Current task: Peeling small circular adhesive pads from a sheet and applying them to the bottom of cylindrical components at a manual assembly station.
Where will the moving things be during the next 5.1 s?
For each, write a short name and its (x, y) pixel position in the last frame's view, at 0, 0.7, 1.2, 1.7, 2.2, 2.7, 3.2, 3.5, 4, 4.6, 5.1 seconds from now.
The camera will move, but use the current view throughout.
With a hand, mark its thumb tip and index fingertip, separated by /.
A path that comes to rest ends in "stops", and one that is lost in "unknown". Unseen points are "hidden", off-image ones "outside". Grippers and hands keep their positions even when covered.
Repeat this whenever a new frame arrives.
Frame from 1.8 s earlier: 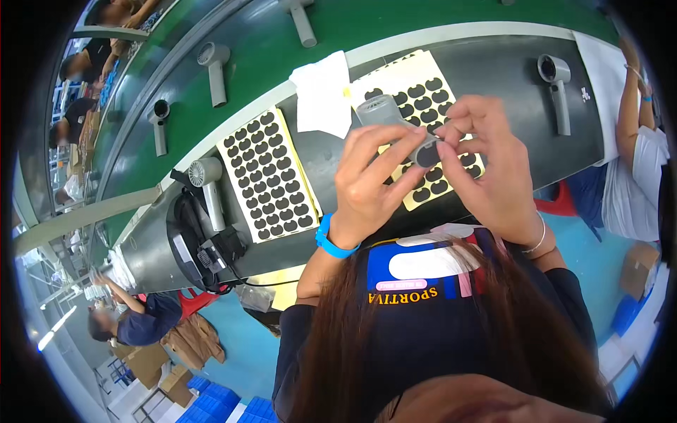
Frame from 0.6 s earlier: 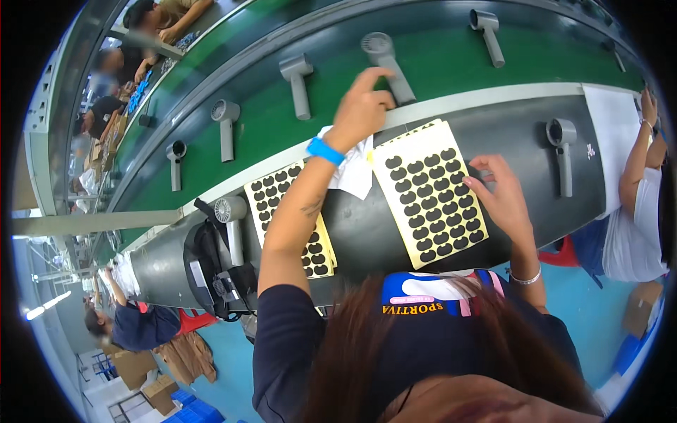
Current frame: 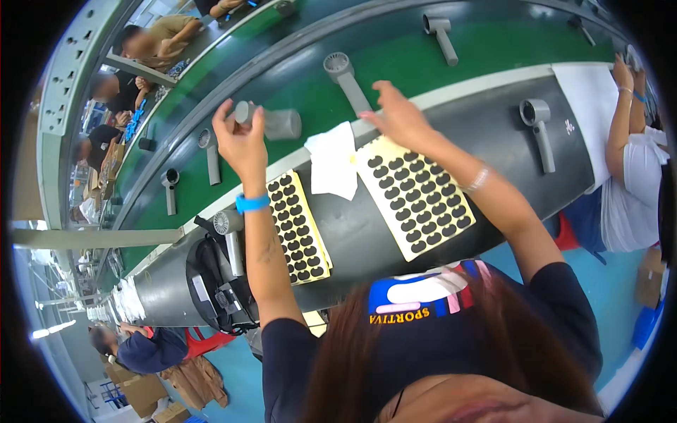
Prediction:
gray hair dryer housing: (348, 84) (235, 128) stops
gray hair dryer housing: (267, 122) (319, 194) (386, 211) (394, 206) (382, 175) (357, 190) (369, 178) (381, 177) stops
black round adhesive pad: hidden hidden hidden hidden (423, 185) (421, 193) (418, 194) (411, 201) stops
left hand: (259, 110)/(237, 101) (317, 197)/(287, 175) (391, 161)/(394, 158) (395, 160)/(397, 155) (399, 199)/(391, 177) (372, 205)/(357, 175) (373, 200)/(365, 181) (393, 209)/(392, 189) (403, 211)/(400, 187) stops
right hand: (366, 114)/(377, 88) (412, 105)/(413, 91) (434, 151)/(435, 142) (443, 158)/(445, 153) (438, 182)/(447, 146) (434, 192)/(434, 181) (427, 189)/(431, 154) (427, 199)/(432, 161) (426, 197)/(432, 164) stops

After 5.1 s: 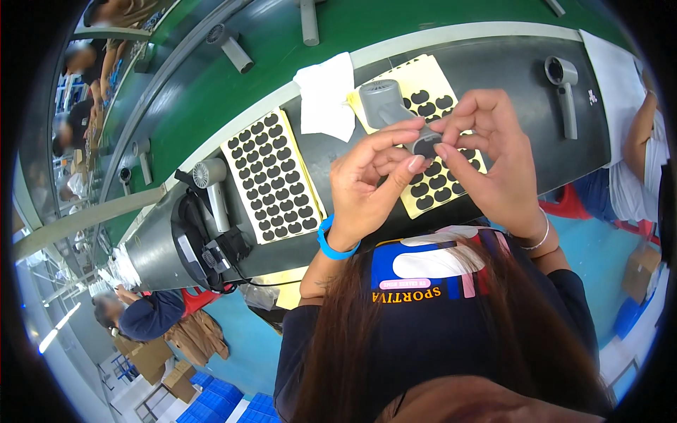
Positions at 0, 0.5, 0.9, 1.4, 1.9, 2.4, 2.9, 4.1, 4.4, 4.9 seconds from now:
gray hair dryer housing: (394, 114) (384, 118) (375, 122) (275, 138) (262, 101) outside (314, 8) stops
gray hair dryer housing: (309, 21) (309, 21) (309, 21) (309, 21) (309, 21) (236, 44) (230, 71) (347, 106) (338, 104) (363, 107)
black round adhesive pad: (426, 148) (431, 151) (410, 142) (343, 125) (345, 103) hidden hidden hidden hidden hidden
black round adhesive pad: hidden hidden hidden hidden hidden hidden hidden (438, 96) (444, 102) (403, 130)
right hand: (443, 148)/(453, 108) (450, 148)/(463, 104) (452, 123)/(454, 73) (367, 129)/(350, 107) (373, 113)/(347, 93) (382, 24)/(349, 15) (438, 48)/(423, 27) (449, 91)/(452, 86) (459, 103)/(463, 77) (420, 125)/(428, 91)

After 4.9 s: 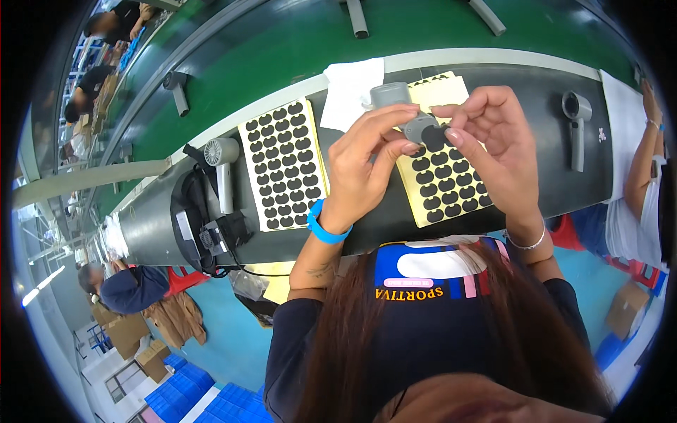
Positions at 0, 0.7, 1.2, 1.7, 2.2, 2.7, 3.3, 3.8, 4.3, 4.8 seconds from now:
gray hair dryer housing: (402, 109) (408, 108) (414, 104) (416, 108) (390, 114) (393, 34) outside stops
gray hair dryer housing: (487, 15) (487, 15) (487, 15) (487, 15) (487, 15) (487, 15) (358, 5) (378, 46) (397, 97) (389, 90)
yellow sheet of black pads: (444, 155) (444, 155) (444, 155) (444, 155) (444, 155) (444, 155) (438, 141) (439, 143) (450, 145) (450, 145)
black round adhesive pad: (434, 137) (432, 137) (435, 137) (441, 141) (401, 136) (416, 80) hidden hidden hidden hidden
left hand: (406, 141)/(411, 115) (419, 150)/(422, 118) (424, 149)/(426, 119) (431, 153)/(431, 124) (390, 141)/(391, 116) (411, 68)/(414, 64) (400, 31)/(375, 9) (366, 68)/(367, 48) (391, 123)/(389, 92) (395, 114)/(389, 82)
right hand: (450, 135)/(462, 105) (450, 137)/(462, 110) (452, 137)/(465, 109) (462, 138)/(471, 105) (427, 143)/(411, 98) (430, 70)/(395, 46) (443, 161)/(416, 138) (460, 177)/(441, 138) (441, 111)/(440, 102) (446, 104)/(448, 100)

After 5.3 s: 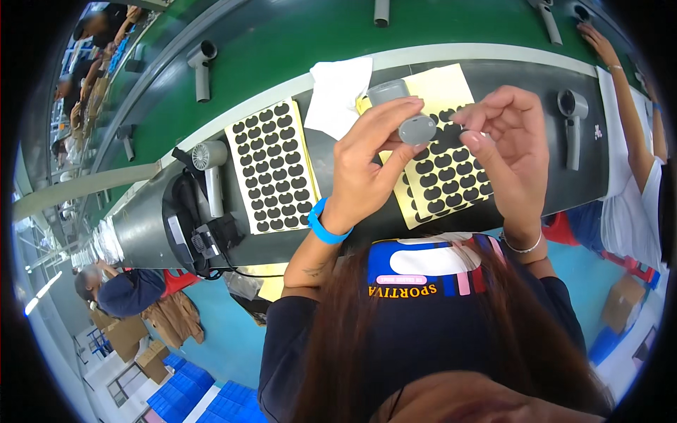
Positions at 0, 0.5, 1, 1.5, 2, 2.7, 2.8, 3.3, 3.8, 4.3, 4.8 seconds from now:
gray hair dryer housing: (401, 112) (409, 116) (408, 113) (415, 112) (417, 115) (430, 124) (429, 124) (401, 129) (330, 102) outside outside
gray hair dryer housing: (548, 21) (548, 21) (548, 21) (548, 21) (548, 21) (548, 21) (548, 21) (548, 21) (548, 21) (548, 21) outside
black round adhesive pad: (450, 135) (439, 146) (437, 146) (439, 145) (438, 146) (447, 155) (447, 154) (412, 145) (400, 128) hidden hidden
left hand: (412, 143)/(416, 102) (440, 167)/(439, 116) (438, 163)/(439, 116) (439, 162)/(438, 118) (437, 161)/(438, 118) (438, 149)/(443, 128) (439, 149)/(443, 128) (408, 141)/(412, 121) (399, 149)/(392, 98) (372, 148)/(375, 117) (428, 31)/(452, 27)
right hand: (466, 133)/(483, 99) (453, 147)/(472, 115) (453, 147)/(470, 117) (453, 147)/(469, 115) (450, 146)/(466, 114) (462, 147)/(483, 115) (462, 147)/(483, 115) (421, 151)/(407, 118) (412, 116)/(381, 88) (415, 17)/(384, 0) (429, 161)/(420, 135)

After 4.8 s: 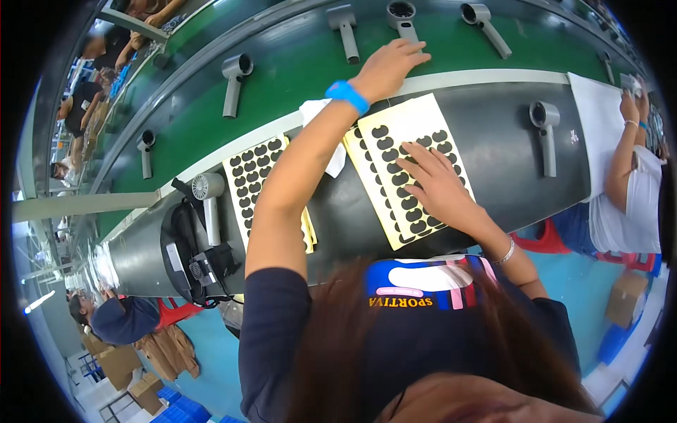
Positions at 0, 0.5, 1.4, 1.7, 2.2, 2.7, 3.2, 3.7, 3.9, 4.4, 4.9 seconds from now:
gray hair dryer housing: (404, 25) (363, 40) (332, 116) (374, 123) (390, 121) (391, 121) (397, 118) (402, 116) (403, 116) (402, 122) (400, 129)
black round adhesive pad: hidden hidden (406, 126) (426, 155) (417, 160) (416, 163) (418, 166) (420, 167) (421, 167) (423, 172) (427, 175)
left hand: (403, 65)/(425, 59) (342, 37)/(319, 15) (379, 167)/(360, 127) (401, 172)/(390, 139) (405, 176)/(405, 142) (407, 175)/(406, 147) (411, 177)/(408, 151) (412, 178)/(411, 152) (413, 179)/(411, 153) (414, 179)/(413, 156) (418, 182)/(418, 159)
right hand: (410, 186)/(401, 163) (400, 150)/(396, 135) (414, 129)/(414, 122) (442, 154)/(452, 110) (432, 163)/(449, 111) (430, 164)/(446, 114) (432, 167)/(447, 118) (434, 168)/(447, 122) (434, 169)/(447, 122) (440, 171)/(447, 129) (443, 171)/(452, 126)

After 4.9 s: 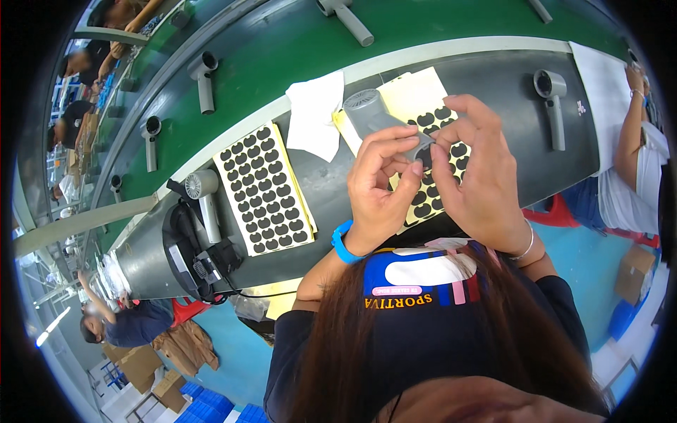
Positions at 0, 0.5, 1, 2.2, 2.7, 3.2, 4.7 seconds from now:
gray hair dryer housing: (379, 119) (366, 127) (355, 131) (355, 9) (341, 16) stops
gray hair dryer housing: (347, 19) (347, 19) (347, 19) (347, 19) (347, 19) (347, 19) (397, 126)
yellow sheet of black pads: (425, 147) (425, 147) (425, 147) (425, 147) (427, 150) (425, 152) (401, 175)
left hand: (416, 164)/(414, 139) (414, 164)/(409, 140) (397, 164)/(395, 141) (342, 125)/(341, 104) (413, 150)/(401, 112) (437, 161)/(425, 111) (393, 142)/(391, 106)
right hand: (443, 151)/(450, 102) (443, 150)/(464, 108) (448, 138)/(457, 86) (394, 24)/(362, 14) (447, 103)/(446, 92) (462, 123)/(463, 117) (474, 128)/(472, 124)

